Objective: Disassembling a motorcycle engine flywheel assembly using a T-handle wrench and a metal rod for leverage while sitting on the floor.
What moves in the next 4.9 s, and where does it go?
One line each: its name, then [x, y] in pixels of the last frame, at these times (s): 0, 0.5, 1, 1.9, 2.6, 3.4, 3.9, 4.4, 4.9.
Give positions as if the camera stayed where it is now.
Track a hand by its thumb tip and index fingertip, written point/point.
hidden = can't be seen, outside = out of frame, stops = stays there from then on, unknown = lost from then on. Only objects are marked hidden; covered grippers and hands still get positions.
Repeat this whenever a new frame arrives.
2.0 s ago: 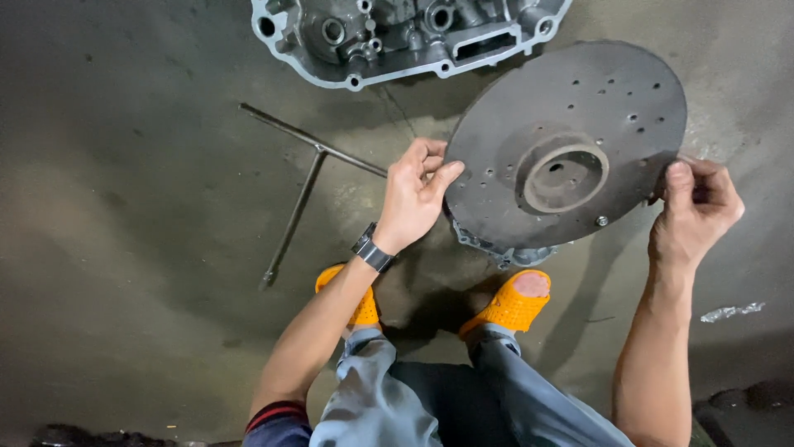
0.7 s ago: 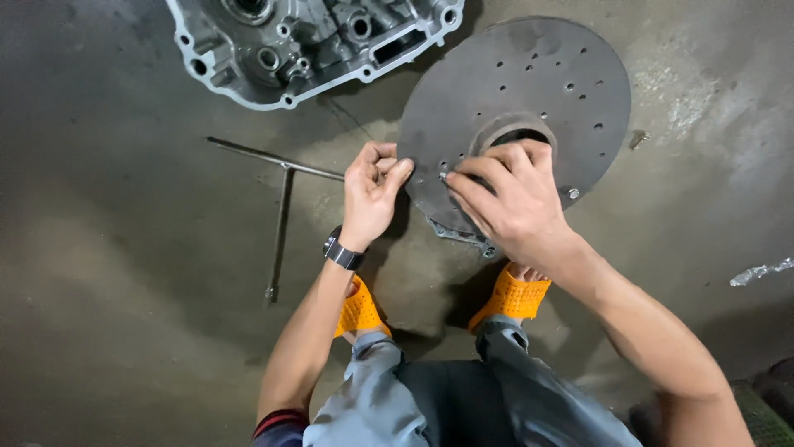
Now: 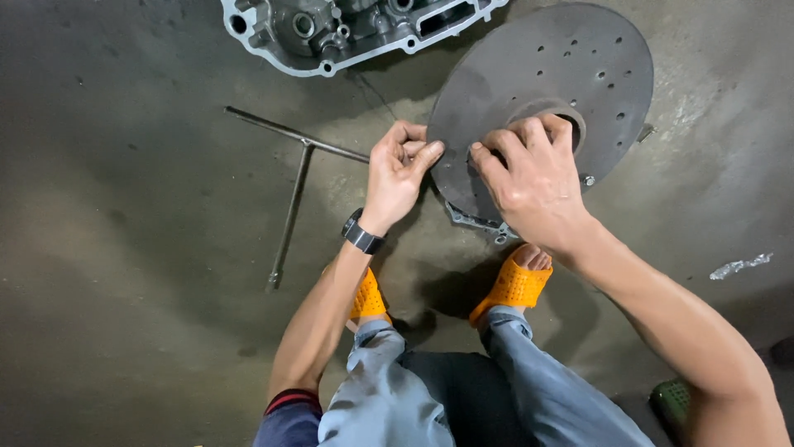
metal T-handle wrench: [304, 166] [304, 166] [304, 166] [304, 166] [391, 72] [584, 252] [611, 269] [595, 263] [591, 277]
left hand: [433, 144]/[431, 134] [435, 143]/[432, 135] [435, 144]/[432, 135] [412, 172]/[394, 145] [374, 265]/[374, 247] [535, 227]/[577, 239] [547, 237]/[594, 248] [551, 249]/[566, 257] [535, 261]/[588, 262]
right hand: [471, 148]/[475, 144] [473, 154]/[468, 146] [467, 151]/[476, 150] [496, 155]/[519, 152] [670, 361]/outside [690, 389]/[709, 375] [725, 423]/[789, 417] [639, 373]/[700, 365] [680, 371]/[724, 389]

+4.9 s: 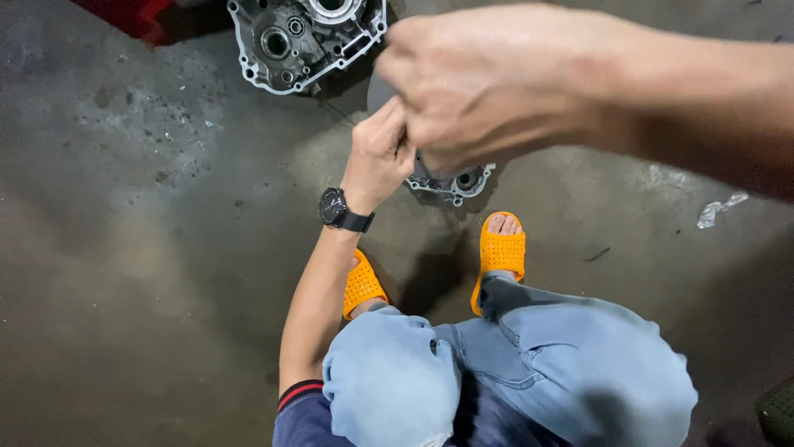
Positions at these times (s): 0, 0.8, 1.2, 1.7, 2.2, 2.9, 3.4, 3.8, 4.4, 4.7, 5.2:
metal T-handle wrench: [407, 106] [420, 87] [409, 106] [418, 86] [415, 92] [417, 108] [400, 92] [415, 104] [349, 170] [360, 179] [354, 168]
small steel bolt: [535, 92] [535, 92] [535, 92] [535, 92] [535, 92] [535, 92] [535, 92] [535, 92] [562, 77] [496, 48] [474, 38]
left hand: [405, 138]/[420, 112] [421, 128]/[427, 114] [416, 142]/[420, 124] [416, 137]/[414, 139] [418, 131]/[414, 139] [419, 128]/[414, 136] [415, 135]/[406, 143] [416, 120]/[434, 98] [395, 143]/[404, 133] [401, 160]/[403, 146] [402, 143]/[402, 137]
right hand: [448, 110]/[479, 110] [407, 91]/[453, 104] [451, 133]/[474, 131] [468, 108]/[460, 96] [459, 112]/[450, 107] [445, 120]/[431, 115] [461, 135]/[484, 136] [466, 6]/[487, 43] [566, 79]/[569, 69] [509, 41]/[519, 32] [485, 35]/[485, 24]

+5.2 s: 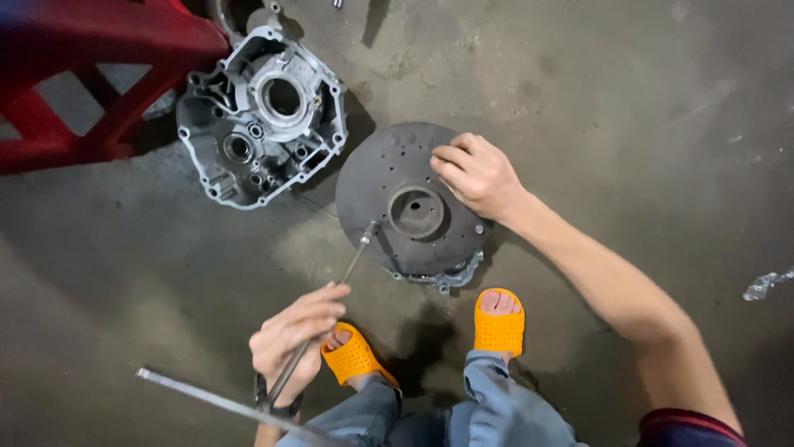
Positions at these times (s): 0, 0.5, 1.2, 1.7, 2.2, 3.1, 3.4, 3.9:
metal T-handle wrench: [283, 379] [341, 339] [356, 322] [349, 311] [349, 312] [350, 320] [349, 314] hidden
small steel bolt: [434, 156] hidden hidden hidden [428, 172] hidden hidden hidden
left hand: [340, 328]/[336, 327] [367, 321]/[371, 316] [370, 315]/[382, 305] [371, 303]/[377, 299] [374, 305]/[378, 300] [374, 309]/[379, 305] [373, 306]/[378, 301] [369, 335]/[376, 313]
right hand: [440, 165]/[437, 160] [453, 166]/[442, 154] [454, 154]/[456, 149] [440, 154]/[456, 146] [438, 161]/[435, 154] [459, 163]/[453, 154] [439, 153]/[456, 159] [350, 372]/[275, 376]

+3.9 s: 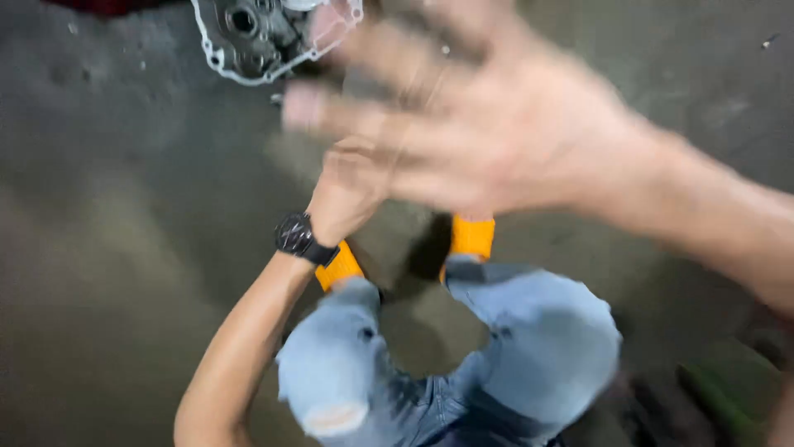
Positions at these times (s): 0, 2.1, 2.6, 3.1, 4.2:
metal T-handle wrench: hidden [445, 174] [421, 151] [420, 174] [449, 199]
left hand: [400, 158]/[414, 127] [585, 76]/[587, 85] [351, 167]/[361, 155] [539, 136]/[553, 116] [581, 149]/[565, 161]
right hand: [412, 126]/[353, 95] [477, 171]/[452, 169] [388, 146]/[416, 155] [448, 168]/[417, 164] [438, 168]/[409, 160]

